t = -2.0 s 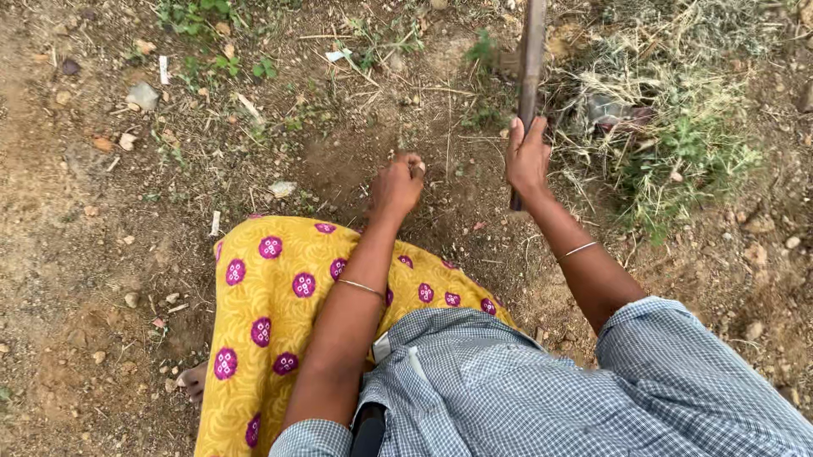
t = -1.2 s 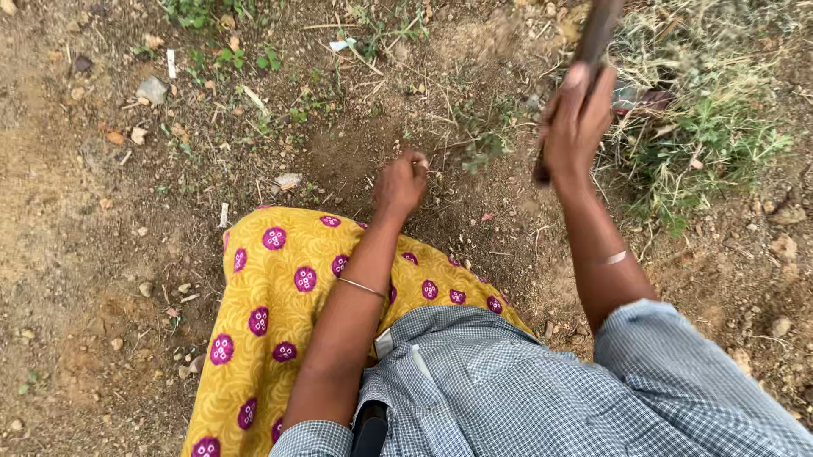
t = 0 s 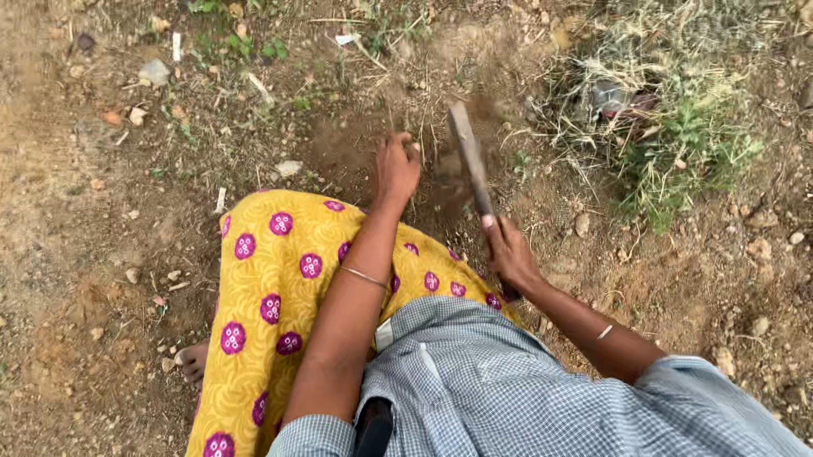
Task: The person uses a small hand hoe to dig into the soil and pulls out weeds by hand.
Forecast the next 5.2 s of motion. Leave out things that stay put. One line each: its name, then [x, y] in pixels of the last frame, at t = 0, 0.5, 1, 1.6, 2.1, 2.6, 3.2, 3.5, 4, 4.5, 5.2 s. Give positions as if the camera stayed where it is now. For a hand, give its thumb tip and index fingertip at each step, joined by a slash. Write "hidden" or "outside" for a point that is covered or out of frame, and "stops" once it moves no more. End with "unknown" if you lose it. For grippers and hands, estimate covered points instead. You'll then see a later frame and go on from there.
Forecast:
small hand hoe with wooden handle: [478, 184] [513, 170] [567, 109] [482, 133] [402, 130] [400, 128] [408, 122] [421, 101] [410, 4] [438, 55] [420, 118]
small tuft of green weeds: [482, 190] [482, 190] [482, 190] [482, 190] [482, 190] [591, 175] hidden hidden hidden hidden hidden
left hand: [411, 143]/[405, 133] [407, 148]/[402, 139] [402, 149]/[398, 142] [473, 180]/[474, 170] [431, 135]/[420, 133] [428, 132]/[416, 131] [443, 141]/[438, 140] [439, 140]/[441, 115] [364, 116]/[381, 114] [332, 110]/[324, 116] [318, 111]/[306, 121]
right hand: [494, 213]/[488, 224] [530, 207]/[520, 223] [557, 162]/[554, 171] [486, 207]/[484, 199] [459, 192]/[486, 154] [619, 163]/[614, 166] [558, 114]/[595, 91] [435, 159]/[432, 152] [418, 31]/[415, 43] [444, 99]/[433, 118] [440, 157]/[444, 173]

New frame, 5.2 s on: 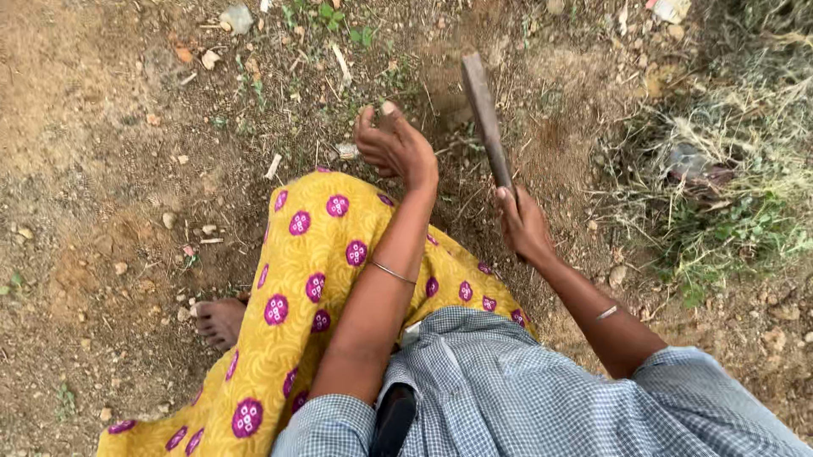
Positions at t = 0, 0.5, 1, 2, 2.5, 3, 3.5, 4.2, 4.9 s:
small hand hoe with wooden handle: [492, 142] [475, 95] [592, 53] [510, 154] [595, 92] [577, 173] [556, 173] [563, 181] [499, 153]
leafy green weed sprig: [362, 37] [362, 37] [362, 37] [362, 37] [362, 37] [362, 37] [362, 37] [362, 37] [377, 108]
left hand: [394, 113]/[375, 117] [410, 137]/[398, 139] [422, 146]/[419, 156] [430, 163]/[421, 164] [431, 164]/[423, 158] [437, 165]/[432, 166] [443, 165]/[439, 156] [442, 162]/[437, 150] [392, 131]/[382, 118]
right hand: [502, 187]/[498, 202] [487, 136]/[488, 139] [560, 99]/[538, 86] [515, 207]/[511, 213] [581, 132]/[559, 144] [559, 210]/[539, 223] [536, 217]/[522, 234] [551, 214]/[532, 234] [500, 199]/[490, 216]

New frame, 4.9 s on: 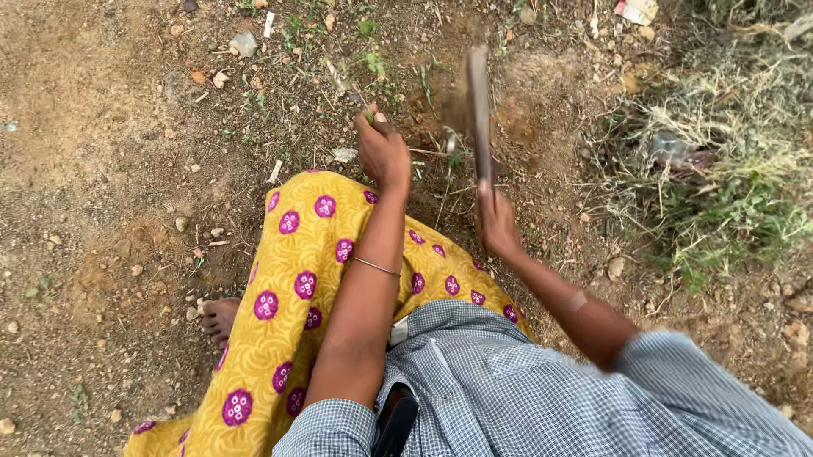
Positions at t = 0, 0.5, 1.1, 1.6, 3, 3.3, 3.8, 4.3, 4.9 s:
small hand hoe with wooden handle: [481, 137] [469, 42] [474, 62] [422, 161] [556, 121] stops
leafy green weed sprig: [370, 108] [356, 104] [289, 104] [287, 105] [371, 89] [364, 88] [359, 92] [370, 91] [372, 94]
bunch of weeds and dry stalks: [451, 159] [451, 159] [451, 159] [451, 159] [451, 159] [492, 122] [449, 138] [489, 190] [471, 136]
left hand: [380, 121]/[371, 111] [370, 121]/[358, 107] [296, 107]/[280, 96] [294, 106]/[276, 97] [377, 104]/[379, 105] [370, 107]/[370, 103] [366, 109]/[368, 105] [376, 108]/[378, 107] [378, 114]/[380, 115]
right hand: [486, 182]/[480, 202] [472, 91]/[469, 97] [470, 117]/[467, 127] [451, 206]/[456, 215] [527, 171]/[549, 159] [429, 125]/[463, 113] [431, 196]/[423, 168] [485, 221]/[486, 207] [434, 176]/[443, 159]

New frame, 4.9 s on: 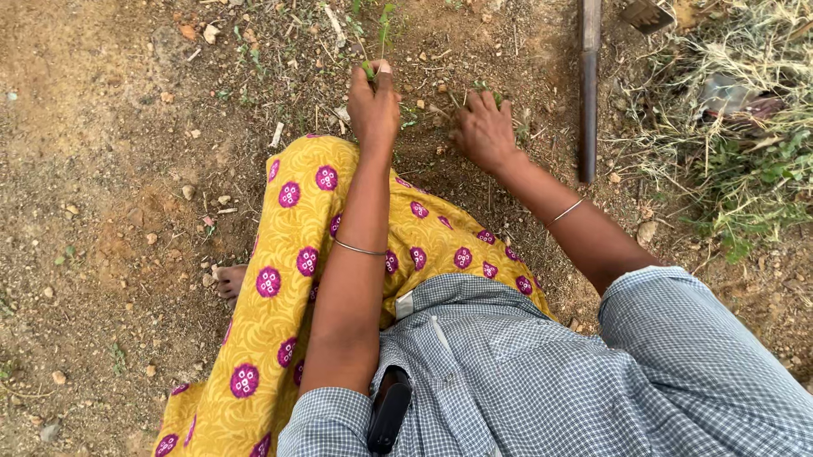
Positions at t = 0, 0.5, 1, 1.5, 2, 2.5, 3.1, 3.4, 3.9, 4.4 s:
leafy green weed sprig: [377, 46] [378, 44] [378, 46] [384, 45] [398, 50] [397, 56] [400, 54] stops
bunch of weeds and dry stalks: [476, 104] [491, 124] [463, 167] [496, 106] [531, 179] [511, 88] [507, 127] [526, 155] [521, 115] [543, 140]
left hand: [385, 69]/[387, 71] [385, 70]/[388, 71] [384, 70]/[381, 71] [401, 76]/[399, 74] [414, 80]/[411, 77] [412, 85]/[407, 83] [414, 87]/[408, 86] [420, 86]/[413, 85] [414, 90]/[409, 88] [416, 91]/[412, 88]
right hand: [449, 138]/[459, 118] [443, 143]/[460, 144] [455, 186]/[465, 194] [472, 89]/[464, 73] [495, 220]/[501, 188] [493, 63]/[500, 77] [481, 158]/[490, 141] [521, 162]/[531, 138] [514, 112]/[503, 109] [506, 158]/[509, 128]

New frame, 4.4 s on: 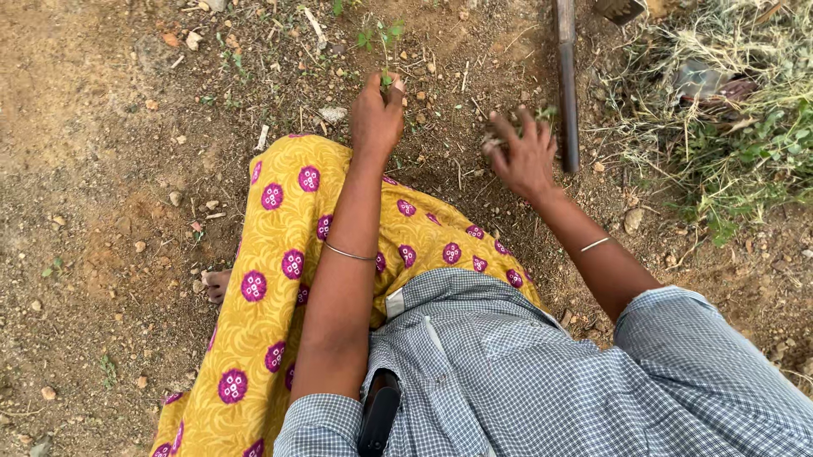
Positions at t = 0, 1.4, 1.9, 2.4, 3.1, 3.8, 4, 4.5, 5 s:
small hand hoe with wooden handle: [567, 63] [567, 63] [567, 63] [567, 63] [534, 14] [345, 27] [392, 95] [254, 11] [280, 42]
bunch of weeds and dry stalks: [521, 127] [745, 106] hidden hidden hidden hidden hidden hidden hidden
left hand: [396, 88]/[393, 85] [438, 132]/[429, 120] [438, 132]/[424, 119] [435, 134]/[423, 121] [296, 70]/[274, 54] [247, 77]/[212, 93] [242, 70]/[212, 89] [208, 88]/[198, 112] [185, 99]/[168, 121]
right hand: [489, 151]/[491, 122] [753, 81]/[739, 72] unknown

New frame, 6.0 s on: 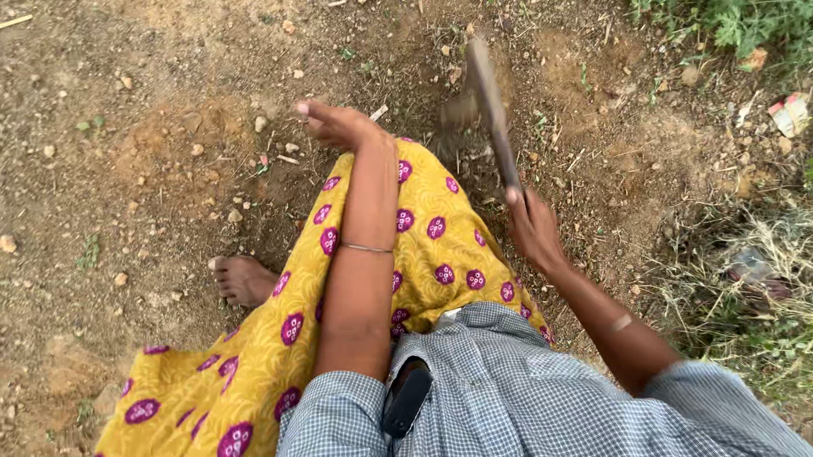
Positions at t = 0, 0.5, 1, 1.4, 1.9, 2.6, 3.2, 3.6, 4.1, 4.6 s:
small hand hoe with wooden handle: [495, 127] [399, 104] [487, 130] [424, 76] [499, 71] [451, 70] [461, 140] [507, 72] [503, 138] [580, 70]
left hand: [295, 105]/[327, 109] [252, 125]/[272, 123] [270, 107]/[290, 110] [267, 110]/[267, 104] [296, 91]/[298, 90] [299, 87]/[299, 91] [310, 80]/[304, 86] [361, 78]/[375, 81] [374, 98]/[384, 110] [367, 96]/[377, 101]
right hand: [511, 186]/[507, 199] [438, 159]/[450, 148] [510, 195]/[510, 203] [440, 124]/[454, 116] [496, 106]/[483, 128] [469, 133]/[464, 152] [478, 197]/[484, 191] [509, 128]/[506, 135] [523, 201]/[526, 206] [567, 112]/[554, 112]

